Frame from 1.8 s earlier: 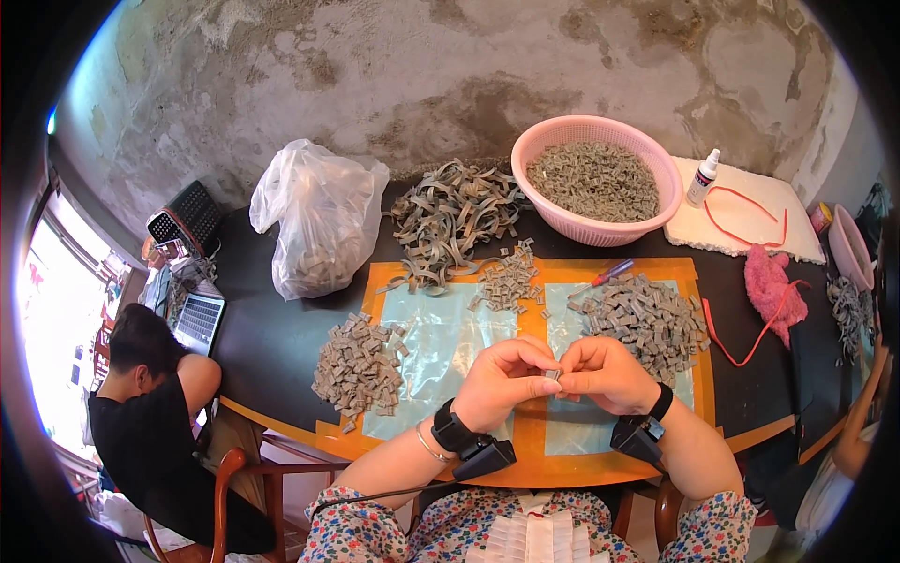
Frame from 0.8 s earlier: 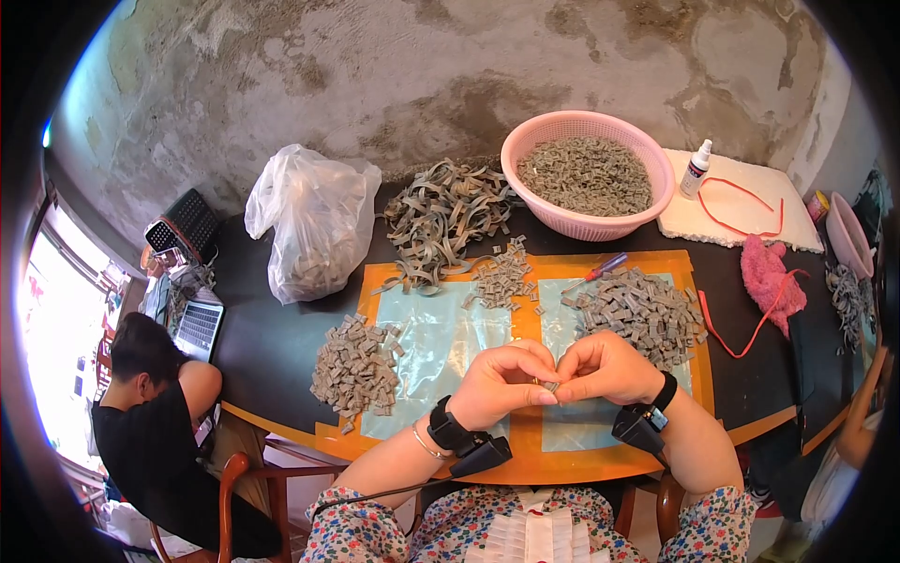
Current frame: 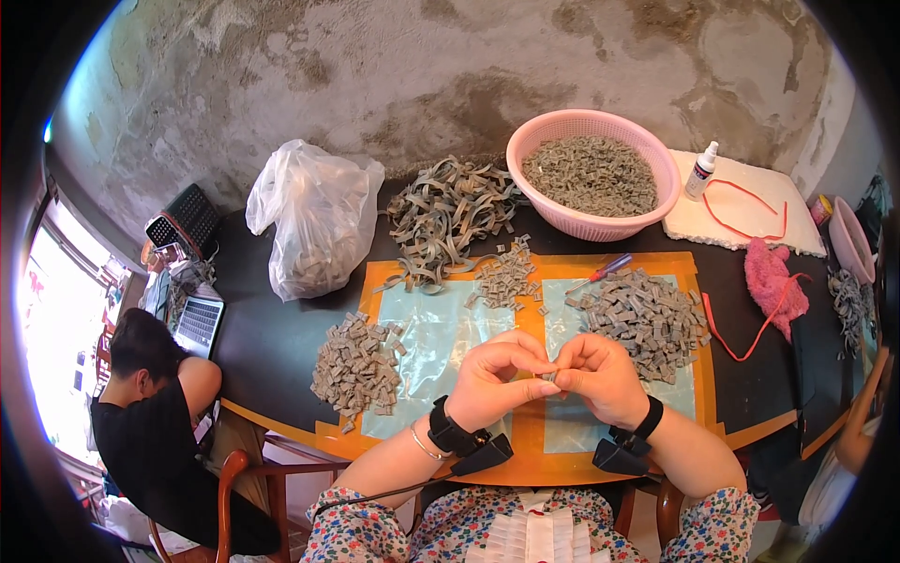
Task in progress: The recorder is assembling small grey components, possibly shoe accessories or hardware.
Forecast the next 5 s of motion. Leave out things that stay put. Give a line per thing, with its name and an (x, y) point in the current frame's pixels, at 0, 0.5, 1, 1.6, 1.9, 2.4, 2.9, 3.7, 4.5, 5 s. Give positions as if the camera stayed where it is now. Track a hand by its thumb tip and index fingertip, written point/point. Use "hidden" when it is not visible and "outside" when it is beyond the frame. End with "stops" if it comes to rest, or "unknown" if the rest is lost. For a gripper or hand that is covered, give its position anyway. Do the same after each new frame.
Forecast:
small grey fabric strip piece: (551, 376) (546, 365) (549, 360) (547, 353) (550, 362) (558, 361) (556, 368) (549, 373) (548, 361) (550, 364)
left hand: (548, 394)/(547, 375) (542, 375)/(543, 359) (544, 372)/(549, 351) (535, 356)/(540, 342) (539, 367)/(549, 363) (543, 362)/(553, 367) (543, 374)/(556, 372) (542, 391)/(545, 377) (540, 360)/(543, 352) (538, 360)/(544, 352)
right hand: (559, 375)/(559, 371) (557, 364)/(552, 366) (563, 358)/(559, 362) (568, 349)/(567, 353) (560, 366)/(551, 354) (565, 358)/(567, 355) (562, 365)/(561, 366) (557, 383)/(560, 383) (557, 365)/(565, 361) (559, 369)/(566, 365)

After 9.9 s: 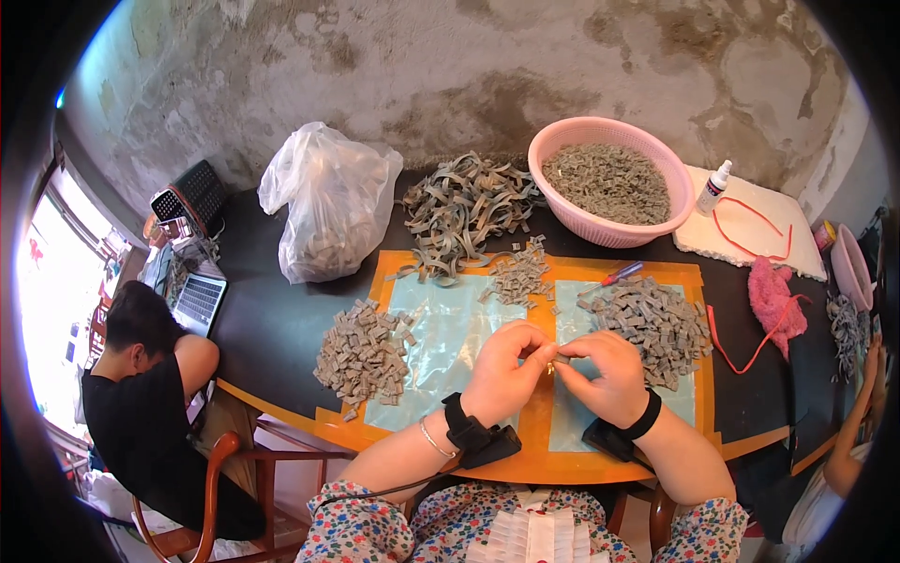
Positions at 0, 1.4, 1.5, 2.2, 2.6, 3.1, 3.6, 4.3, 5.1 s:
bunch of small grey loops: (519, 276) (519, 276) (519, 276) (519, 276) (512, 277) (502, 314) (497, 340) (515, 343) (515, 343)
left hand: (551, 352)/(551, 353) (394, 321)/(384, 308) (399, 317)/(389, 303) (510, 299)/(492, 272) (514, 302)/(502, 278) (504, 326)/(499, 301) (500, 347)/(498, 328) (435, 279)/(436, 255) (468, 297)/(474, 277)
right hand: (562, 368)/(571, 352) (545, 381)/(544, 374) (545, 377)/(544, 370) (544, 262)/(533, 235) (527, 279)/(518, 254) (516, 319)/(518, 291) (521, 342)/(513, 311) (510, 311)/(498, 293) (514, 299)/(515, 284)

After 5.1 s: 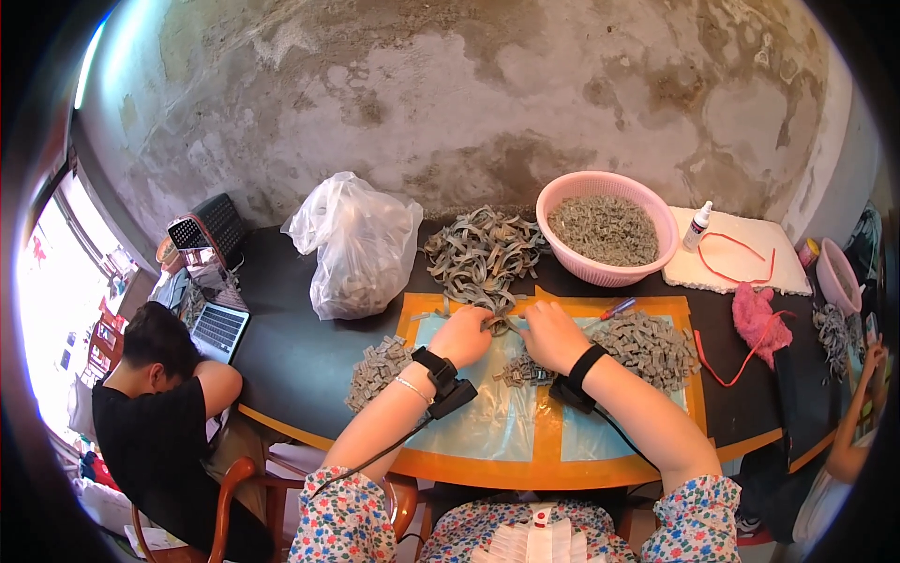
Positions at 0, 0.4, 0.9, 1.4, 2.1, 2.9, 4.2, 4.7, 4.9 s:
small grey fabric strip piece: hidden hidden (539, 353) (558, 358) (560, 362) (569, 366) (566, 361) (566, 371) (566, 373)
left hand: (485, 333)/(490, 316) (503, 353)/(498, 342) (517, 373)/(512, 364) (529, 350)/(530, 344) (551, 363)/(556, 351) (560, 370)/(564, 359) (549, 361)/(557, 355) (554, 363)/(558, 359) (555, 370)/(558, 367)
right hand: (526, 334)/(526, 321) (515, 331)/(523, 323) (542, 356)/(552, 352) (567, 366)/(569, 356) (569, 368)/(567, 359) (578, 366)/(573, 367) (580, 359)/(574, 363) (579, 364)/(570, 374) (579, 368)/(570, 380)

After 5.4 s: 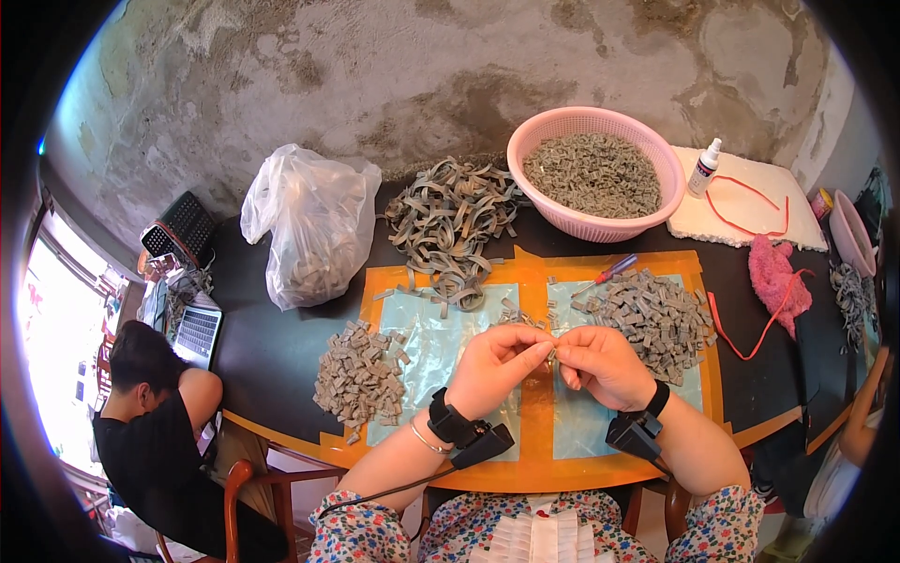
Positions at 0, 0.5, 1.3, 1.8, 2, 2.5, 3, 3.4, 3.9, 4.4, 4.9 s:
small grey fabric strip piece: (553, 349) (552, 353) (558, 364) (558, 358) (557, 363) (558, 372) (554, 363) (553, 354) (558, 340) (554, 358) (554, 367)
left hand: (543, 352)/(551, 344) (543, 367)/(548, 349) (550, 376)/(551, 359) (545, 366)/(545, 351) (548, 371)/(551, 354) (548, 383)/(552, 366) (547, 369)/(549, 357) (549, 368)/(550, 352) (545, 354)/(551, 338) (541, 356)/(554, 361) (543, 363)/(553, 370)
right hand: (564, 350)/(558, 356) (564, 355)/(558, 355) (575, 358)/(570, 347) (591, 354)/(575, 354) (571, 362)/(567, 363) (569, 377)/(567, 373) (563, 361)/(565, 356) (568, 355)/(564, 359) (560, 355)/(565, 339) (561, 360)/(565, 353) (560, 366)/(563, 360)

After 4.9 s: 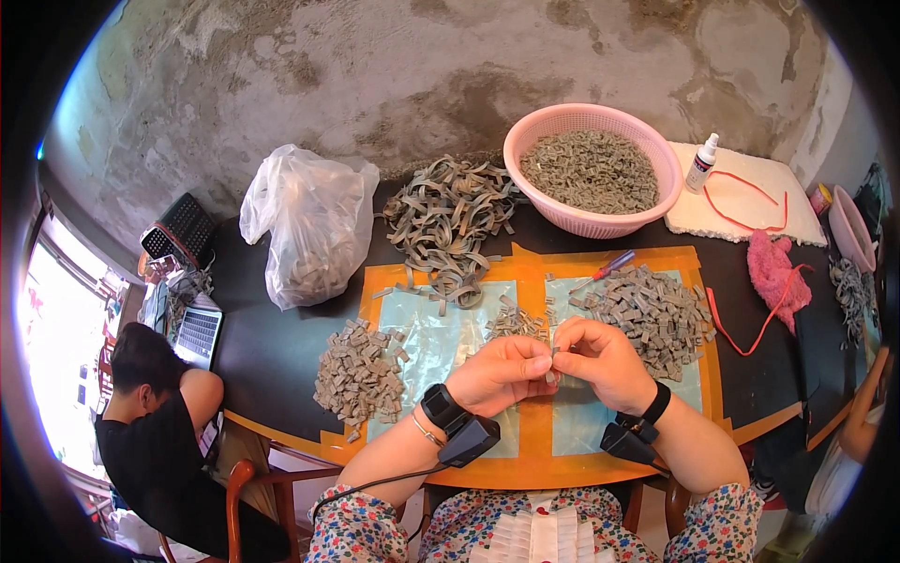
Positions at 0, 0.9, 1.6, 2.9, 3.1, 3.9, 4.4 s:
left hand: (541, 359)/(551, 366) (542, 359)/(538, 353) (538, 358)/(540, 357) (540, 352)/(537, 343) stops

